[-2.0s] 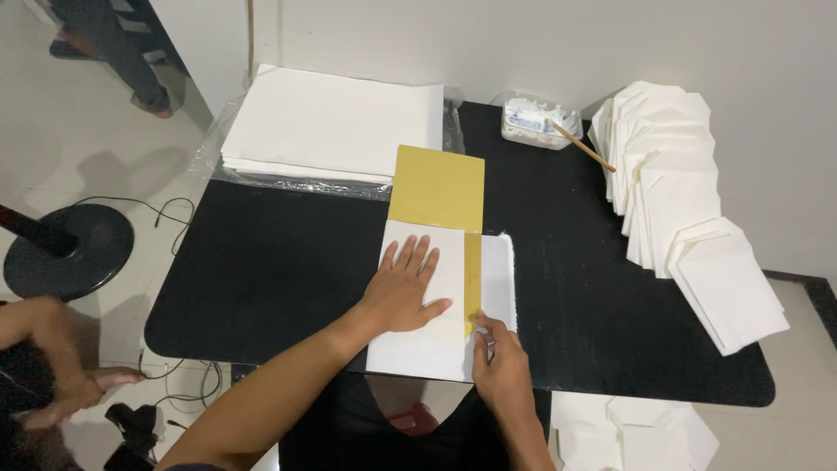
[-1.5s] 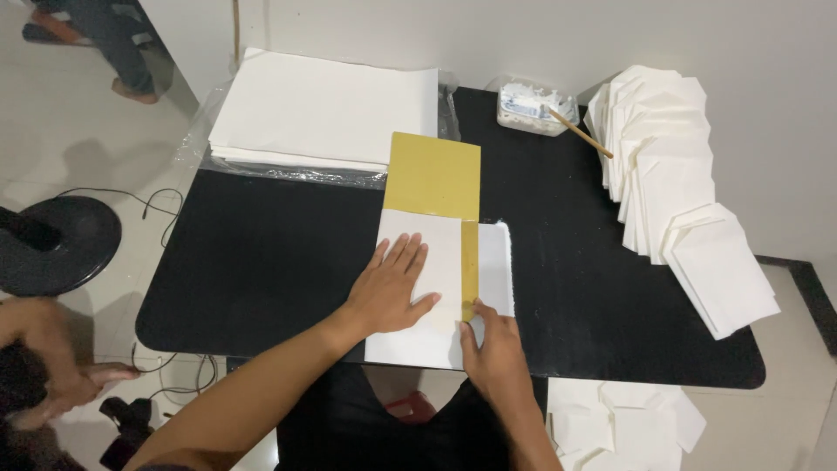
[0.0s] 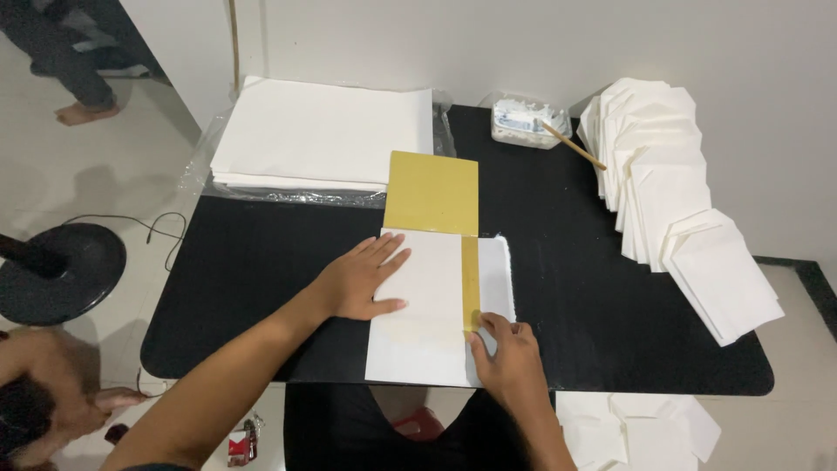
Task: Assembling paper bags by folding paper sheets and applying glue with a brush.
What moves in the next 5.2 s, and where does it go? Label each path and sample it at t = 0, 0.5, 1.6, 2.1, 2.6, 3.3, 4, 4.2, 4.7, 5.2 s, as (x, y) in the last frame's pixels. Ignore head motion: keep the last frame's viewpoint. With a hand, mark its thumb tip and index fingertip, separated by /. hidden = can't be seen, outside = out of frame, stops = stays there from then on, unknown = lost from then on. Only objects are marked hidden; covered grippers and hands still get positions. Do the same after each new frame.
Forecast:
left hand: (402, 303)/(404, 248) (404, 330)/(404, 248) (407, 335)/(391, 260) (386, 378)/(390, 268) (374, 405)/(392, 283) (392, 338)/(418, 247) (407, 336)/(431, 284) stops
right hand: (474, 341)/(485, 320) (468, 344)/(485, 318) (459, 353)/(483, 319) (458, 360)/(480, 316) (462, 362)/(478, 314) (496, 392)/(493, 411) (482, 379)/(482, 405) (482, 375)/(479, 407) (485, 373)/(495, 394) (481, 358)/(513, 352)

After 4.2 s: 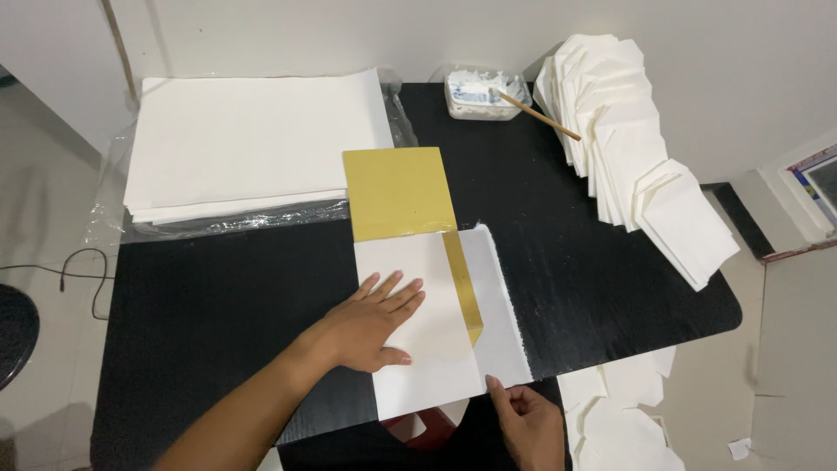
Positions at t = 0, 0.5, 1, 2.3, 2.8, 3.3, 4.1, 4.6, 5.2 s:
white paper sheet folded around a yellow template: (438, 321) (439, 323) (434, 326) (422, 326) (418, 328) (423, 326) stops
left hand: (406, 358)/(419, 295) (406, 360)/(418, 295) (404, 362)/(417, 296) (400, 367)/(416, 300) (408, 357)/(415, 303) (420, 354)/(419, 292) (445, 286)/(443, 271) (460, 277)/(440, 274) (474, 311)/(436, 284)
right hand: (493, 383)/(496, 416) (496, 380)/(507, 397) (491, 368)/(520, 352) (458, 327)/(474, 295) (470, 316)/(448, 297) (459, 301)/(451, 265) (465, 323)/(463, 285) (482, 392)/(524, 339) (487, 384)/(504, 368)

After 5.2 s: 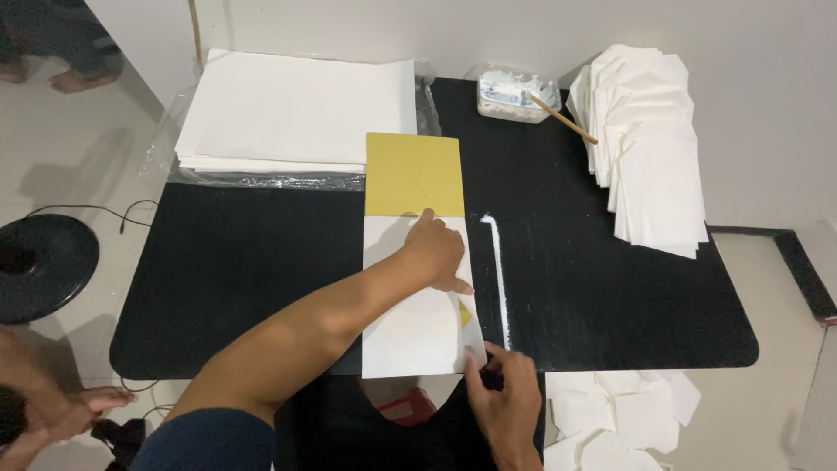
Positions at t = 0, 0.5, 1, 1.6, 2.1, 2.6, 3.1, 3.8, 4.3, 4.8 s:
wooden glue brush: (561, 118) (561, 118) (561, 118) (561, 118) (561, 118) (561, 118) (561, 118) (571, 109) (606, 98) (602, 148)
left hand: (467, 293)/(438, 264) (466, 295)/(434, 265) (456, 308)/(434, 258) (456, 319)/(448, 247) (462, 301)/(449, 243) (421, 318)/(413, 269) (423, 321)/(417, 266) (437, 321)/(446, 280) (428, 322)/(459, 285) (423, 322)/(456, 278)
right hand: (468, 362)/(487, 350) (474, 372)/(481, 370) (478, 331)/(479, 302) (466, 382)/(464, 311) (467, 257)/(460, 231) (469, 333)/(472, 284) (563, 175)/(593, 152) (594, 101)/(582, 110) (628, 93)/(633, 95) (663, 130)/(641, 132)

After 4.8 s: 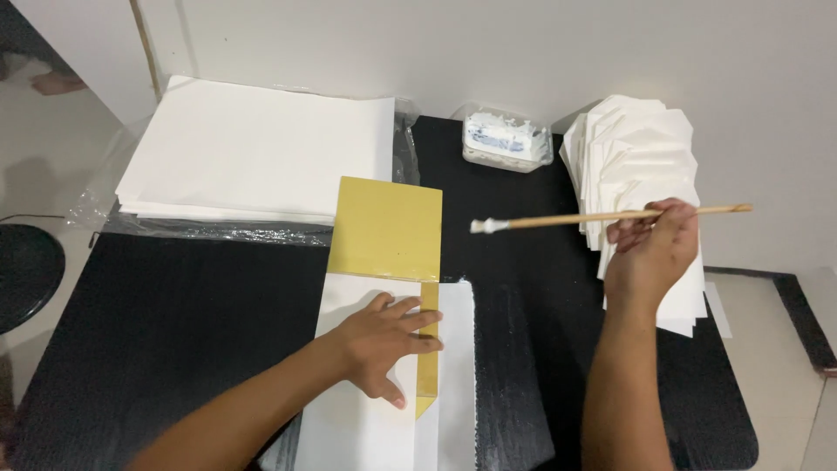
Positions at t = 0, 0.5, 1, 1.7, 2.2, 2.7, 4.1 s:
wooden glue brush: (612, 216) (589, 250) (581, 244) (566, 245) stops
right hand: (686, 206)/(659, 205) (666, 234)/(638, 235) (621, 227)/(607, 211) (591, 225)/(580, 231) (588, 225)/(581, 230) (588, 226)/(588, 235) (579, 231)/(589, 240)

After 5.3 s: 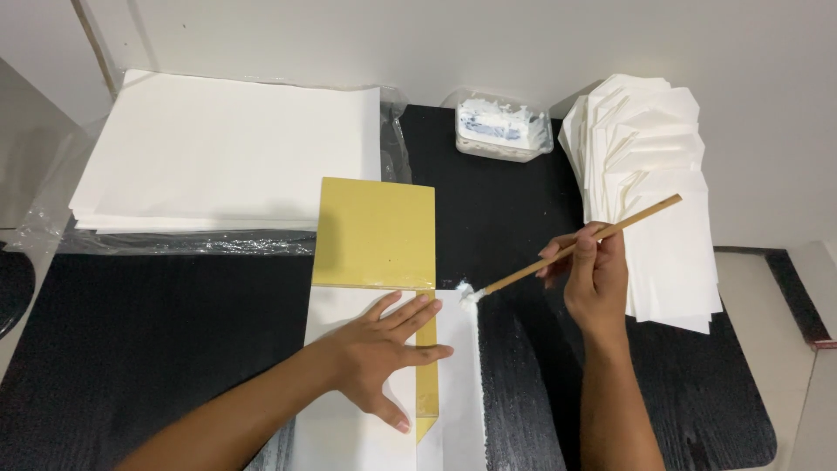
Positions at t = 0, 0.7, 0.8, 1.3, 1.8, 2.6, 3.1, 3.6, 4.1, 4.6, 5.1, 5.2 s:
wooden glue brush: (574, 247) (611, 313) (606, 338) (593, 364) (577, 357) (581, 362) (590, 366) (609, 361) (628, 168) (571, 140) (577, 136) (596, 135)
left hand: (399, 435)/(449, 354) (398, 432)/(447, 351) (399, 433)/(447, 346) (409, 452)/(445, 361) (409, 449)/(447, 361) (411, 455)/(446, 342) (404, 440)/(447, 335) (409, 440)/(448, 333) (407, 452)/(452, 342) (415, 431)/(452, 343) (416, 441)/(454, 348) (415, 443)/(454, 347)
right hand: (588, 233)/(580, 236) (579, 302)/(582, 298) (572, 320)/(575, 326) (563, 350)/(561, 357) (546, 339)/(543, 344) (555, 342)/(547, 348) (558, 354)/(548, 348) (589, 349)/(574, 352) (603, 162)/(612, 157) (550, 137)/(554, 137) (559, 136)/(565, 133) (580, 130)/(583, 132)

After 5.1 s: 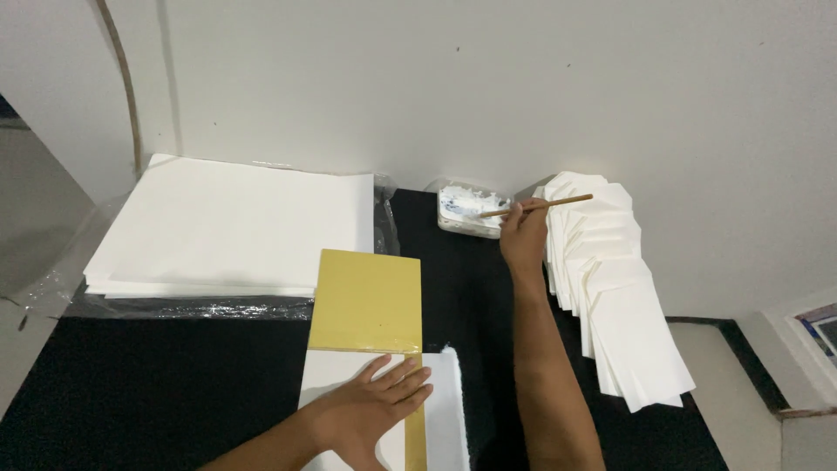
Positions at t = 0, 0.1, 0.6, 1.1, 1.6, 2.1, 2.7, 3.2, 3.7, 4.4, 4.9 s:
wooden glue brush: (531, 207) (546, 206) (577, 261) (584, 445) (563, 464) (547, 456) (547, 432) (553, 428) (547, 435) (554, 444) outside
left hand: outside/(430, 394) outside/(430, 393) outside/(426, 387) outside/(423, 373) outside/(424, 374) outside/(422, 375) outside/(422, 381) outside/(422, 372) stops
right hand: (516, 206)/(521, 204) (532, 203)/(535, 204) (574, 253)/(568, 250) (541, 433)/(546, 421) (518, 452)/(522, 445) (507, 445)/(514, 443) (505, 411)/(505, 410) (514, 431)/(517, 431) (508, 442)/(508, 442) (518, 453)/(518, 450) (514, 461)/(533, 465)

